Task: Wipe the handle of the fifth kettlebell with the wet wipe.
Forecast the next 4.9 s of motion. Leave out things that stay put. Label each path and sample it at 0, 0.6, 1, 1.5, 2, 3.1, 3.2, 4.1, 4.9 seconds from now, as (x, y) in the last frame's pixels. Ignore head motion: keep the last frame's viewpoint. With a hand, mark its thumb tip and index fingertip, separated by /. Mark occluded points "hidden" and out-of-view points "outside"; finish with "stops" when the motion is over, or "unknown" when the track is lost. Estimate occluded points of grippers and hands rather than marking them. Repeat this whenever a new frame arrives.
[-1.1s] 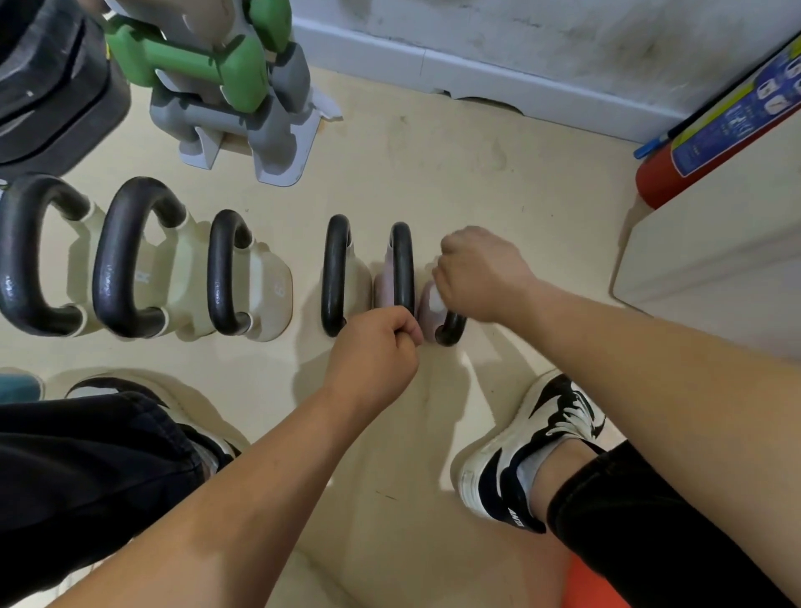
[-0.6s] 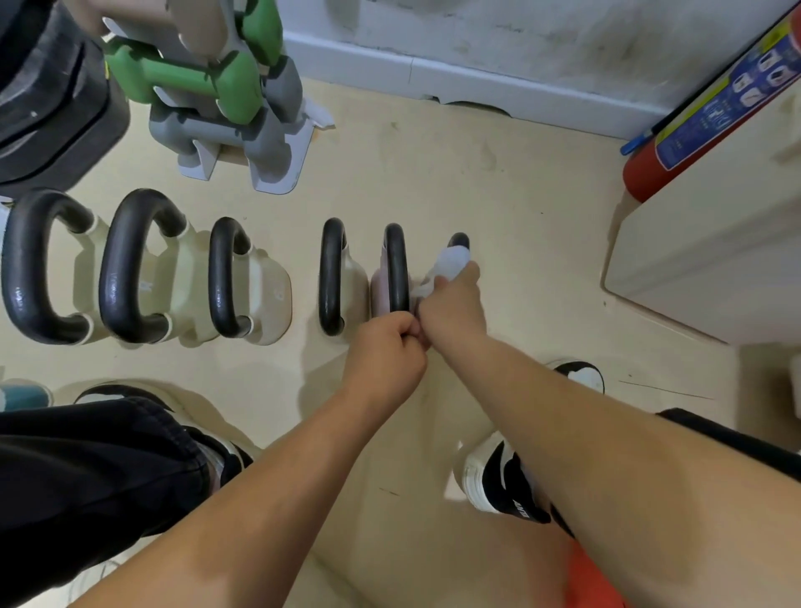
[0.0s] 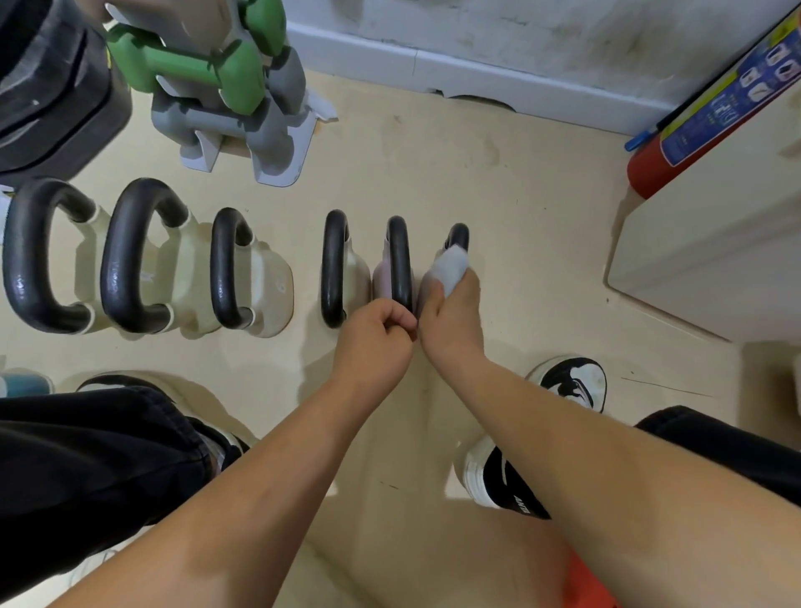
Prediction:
white wet wipe: (448, 267) (461, 272) (461, 259) (467, 252) (478, 234) (474, 256) (480, 266) (445, 295) (417, 234)
left hand: (394, 336)/(418, 331) (398, 340)/(423, 333) (396, 334)/(419, 330) (465, 257)/(480, 257) (472, 247)/(461, 256) (436, 289)/(442, 279) (435, 278)/(444, 268) (450, 294)/(460, 282) (395, 246)/(411, 251)
right hand: (441, 272)/(460, 259) (449, 286)/(447, 284) (449, 263)/(467, 247) (462, 271)/(458, 261) (494, 239)/(482, 233) (468, 231)/(468, 228) (480, 235)/(483, 231) (464, 248)/(473, 273) (431, 212)/(428, 217)

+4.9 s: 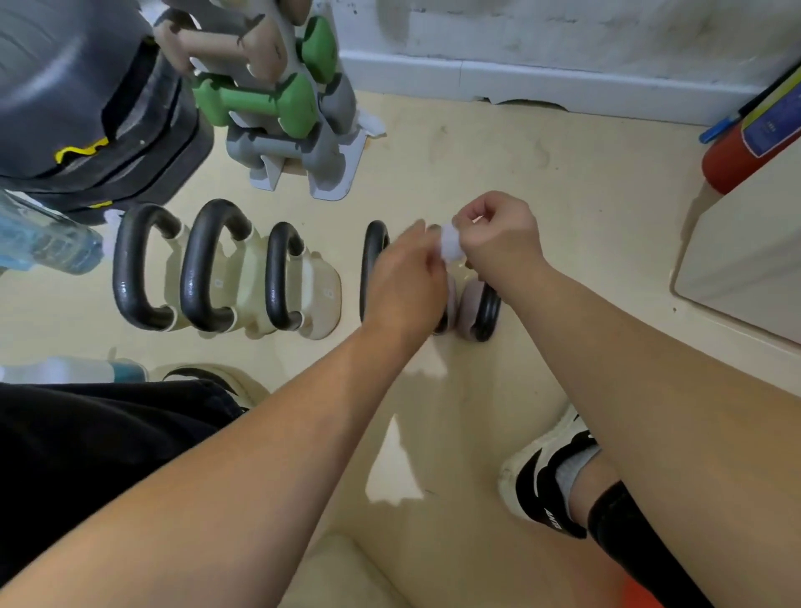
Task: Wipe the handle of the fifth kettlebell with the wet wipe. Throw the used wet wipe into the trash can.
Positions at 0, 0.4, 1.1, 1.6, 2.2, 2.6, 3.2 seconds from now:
white wet wipe: (449, 242) (455, 383) (368, 298) (418, 135) outside outside hidden
left hand: (426, 253)/(442, 258) (429, 379)/(446, 342) (363, 314)/(373, 303) (429, 145)/(408, 138) outside outside outside
right hand: (464, 221)/(461, 225) (449, 231)/(440, 236) (382, 238)/(388, 263) (450, 160)/(427, 167) outside outside outside

